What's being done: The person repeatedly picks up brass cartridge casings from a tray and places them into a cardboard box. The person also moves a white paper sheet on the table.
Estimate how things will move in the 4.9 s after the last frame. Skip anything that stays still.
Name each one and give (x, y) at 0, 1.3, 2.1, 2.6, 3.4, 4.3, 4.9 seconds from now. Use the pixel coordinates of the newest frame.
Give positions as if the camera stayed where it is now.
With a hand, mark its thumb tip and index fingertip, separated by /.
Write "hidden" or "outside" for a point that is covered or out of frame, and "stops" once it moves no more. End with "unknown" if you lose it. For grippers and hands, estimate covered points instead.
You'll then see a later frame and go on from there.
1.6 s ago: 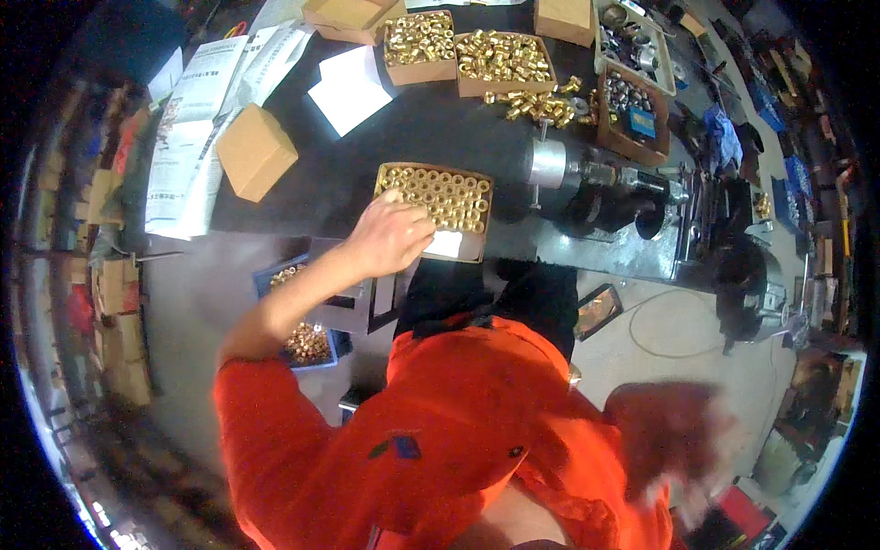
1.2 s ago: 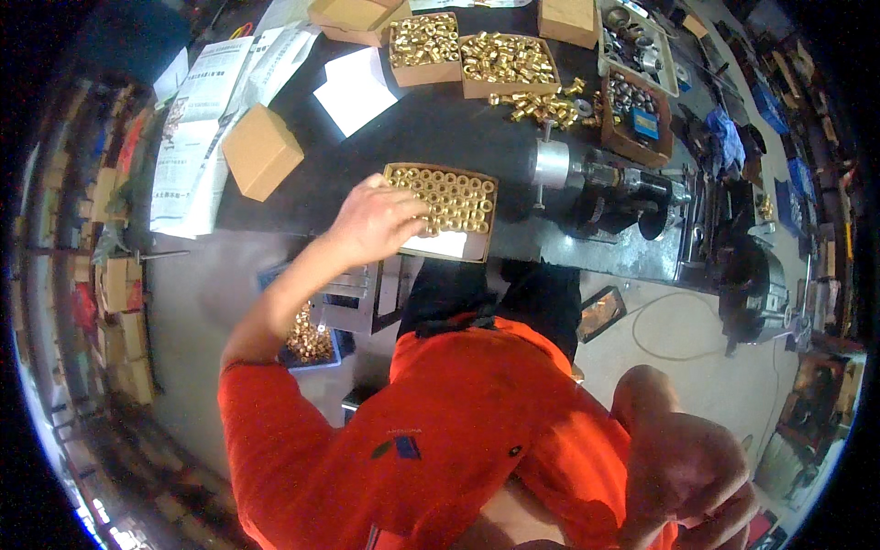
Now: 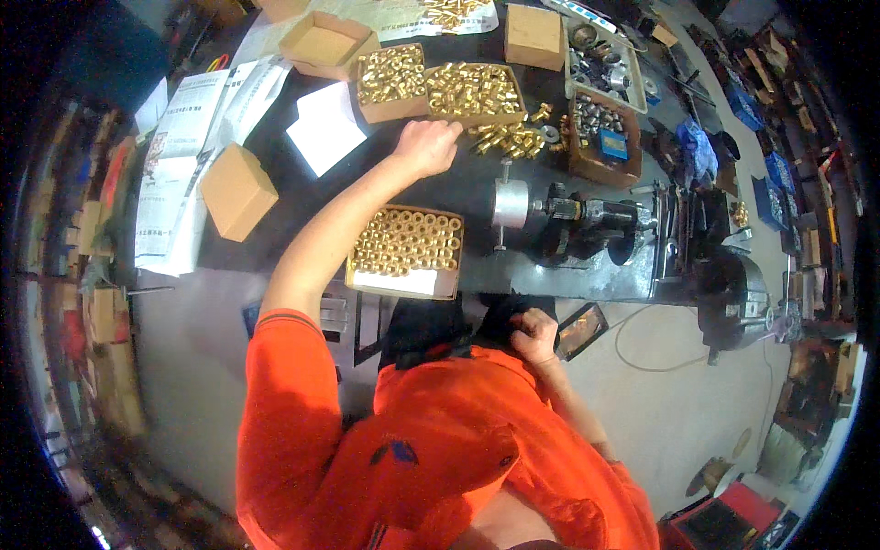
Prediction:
brass flanged casing: (459, 131) (412, 279) (417, 271) (421, 268) hidden hidden hidden
brass flanged casing: hidden (474, 132) (474, 132) (474, 132) (490, 139) (414, 270) (426, 263)
left hand: (451, 146)/(449, 135) (412, 281)/(411, 275) (416, 277)/(412, 273) (417, 281)/(410, 273) (470, 153)/(473, 148) (412, 277)/(409, 263) (425, 279)/(424, 277)

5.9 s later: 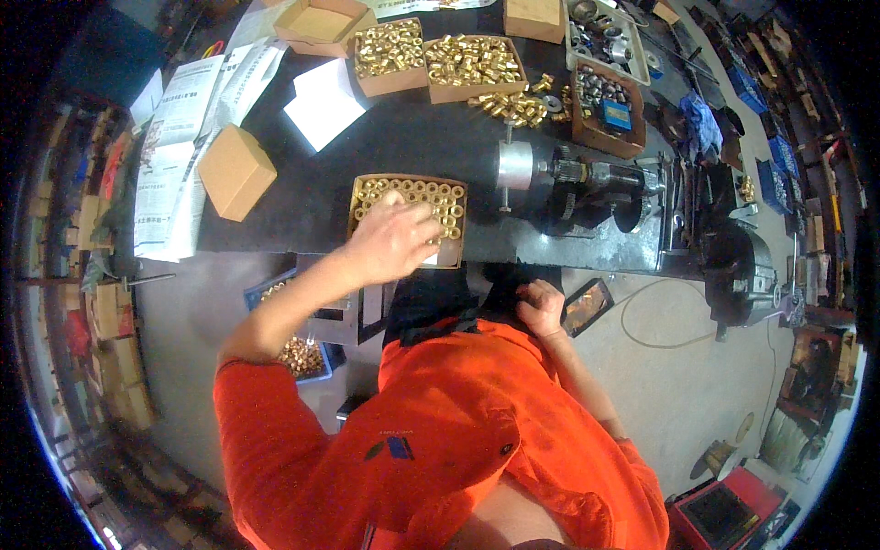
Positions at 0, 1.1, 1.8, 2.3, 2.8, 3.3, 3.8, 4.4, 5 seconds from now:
brass flanged casing: hidden (476, 102) (413, 198) (436, 242) (447, 232) (449, 231) (451, 233) (445, 245) (445, 245)
left hand: (432, 243)/(430, 231) (469, 118)/(461, 107) (408, 206)/(412, 188) (429, 250)/(429, 241) (446, 252)/(442, 247) (445, 252)/(441, 246) (446, 251)/(442, 243) (404, 163)/(412, 158) (513, 127)/(510, 115)

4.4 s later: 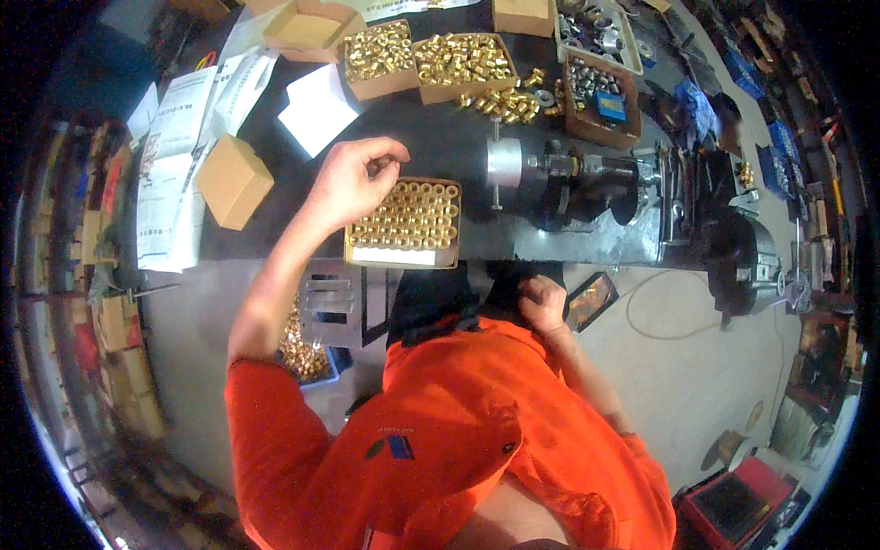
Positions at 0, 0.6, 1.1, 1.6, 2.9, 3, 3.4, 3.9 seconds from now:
brass flanged casing: hidden (510, 108) (491, 109) (445, 255) stops
left hand: (396, 166)/(404, 161) (505, 124)/(502, 112) (488, 114)/(482, 109) (431, 264)/(434, 255) (444, 223)/(446, 214) (456, 165)/(456, 155) (468, 115)/(464, 104) (451, 120)/(455, 111)

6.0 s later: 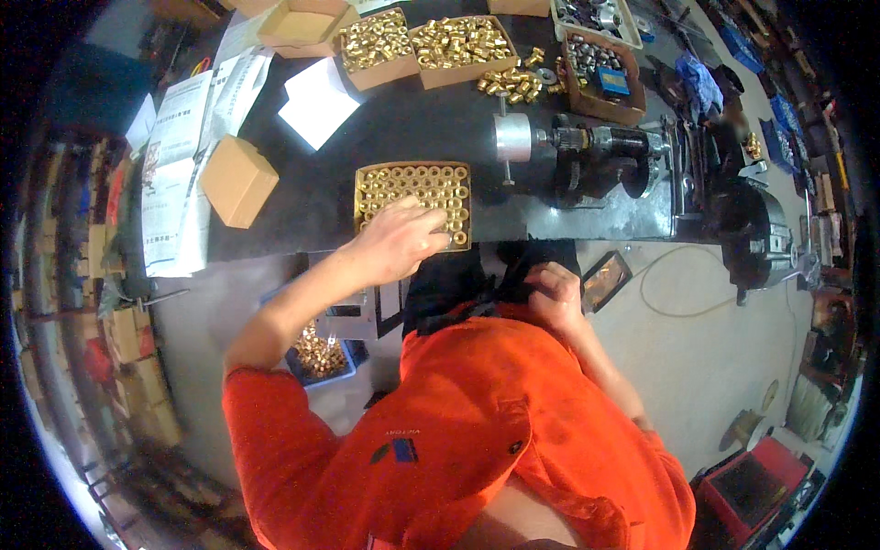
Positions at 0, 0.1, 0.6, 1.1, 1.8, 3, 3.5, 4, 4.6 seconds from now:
brass flanged casing: hidden hidden hidden hidden hidden (418, 112) (420, 117) (407, 179) (431, 236)
left hand: (425, 247)/(435, 241) (429, 246)/(438, 242) (427, 251)/(435, 247) (426, 243)/(432, 243) (446, 181)/(444, 173) (416, 116)/(415, 109) (418, 120)/(417, 115) (407, 188)/(409, 181) (418, 250)/(427, 241)

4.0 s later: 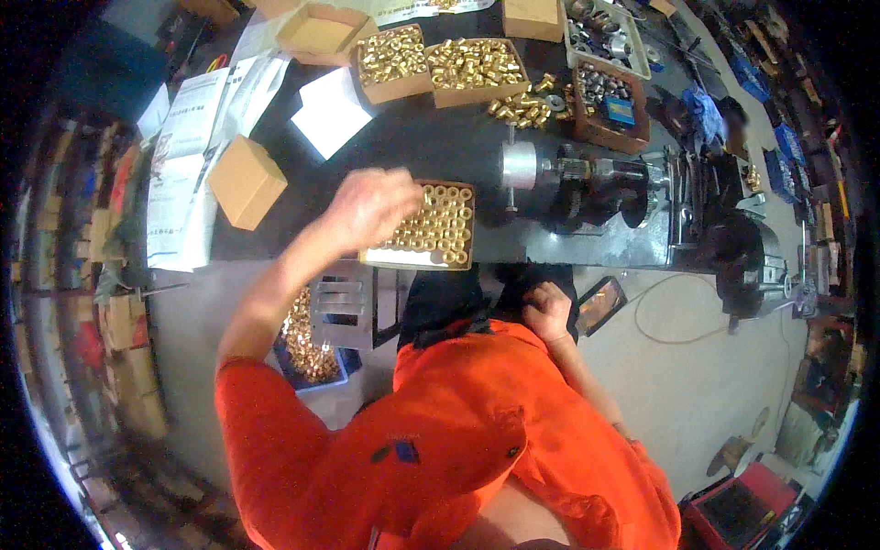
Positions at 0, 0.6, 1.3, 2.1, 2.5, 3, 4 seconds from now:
brass flanged casing: (414, 197) (433, 254) stops
brass flanged casing: hidden hidden hidden (498, 107) (475, 124) (422, 257) (422, 256)
left hand: (413, 205)/(415, 199) (420, 266)/(429, 258) (422, 265)/(430, 260) (485, 112)/(490, 103) (472, 126)/(468, 119) (408, 272)/(413, 263) (408, 265)/(415, 259)

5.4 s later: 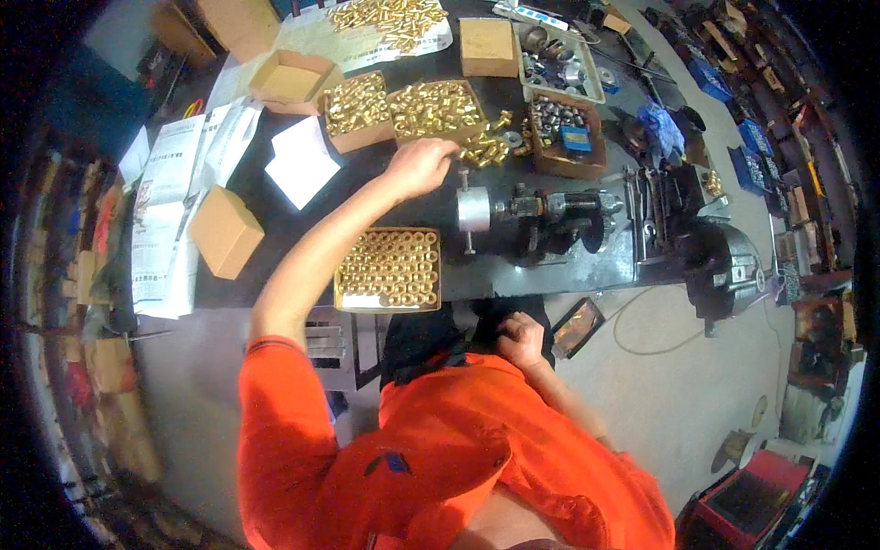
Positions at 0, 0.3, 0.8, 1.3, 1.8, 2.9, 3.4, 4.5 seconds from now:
brass flanged casing: (463, 153) (467, 149) (432, 170) (379, 302) stops
brass flanged casing: hidden hidden hidden hidden hidden (475, 154) (465, 156) (369, 298)
left hand: (448, 162)/(454, 152) (461, 160)/(459, 149) (426, 174)/(424, 168) (369, 313)/(370, 306) (369, 306)/(372, 304) (459, 177)/(471, 166) (461, 169)/(460, 159) (356, 304)/(359, 306)

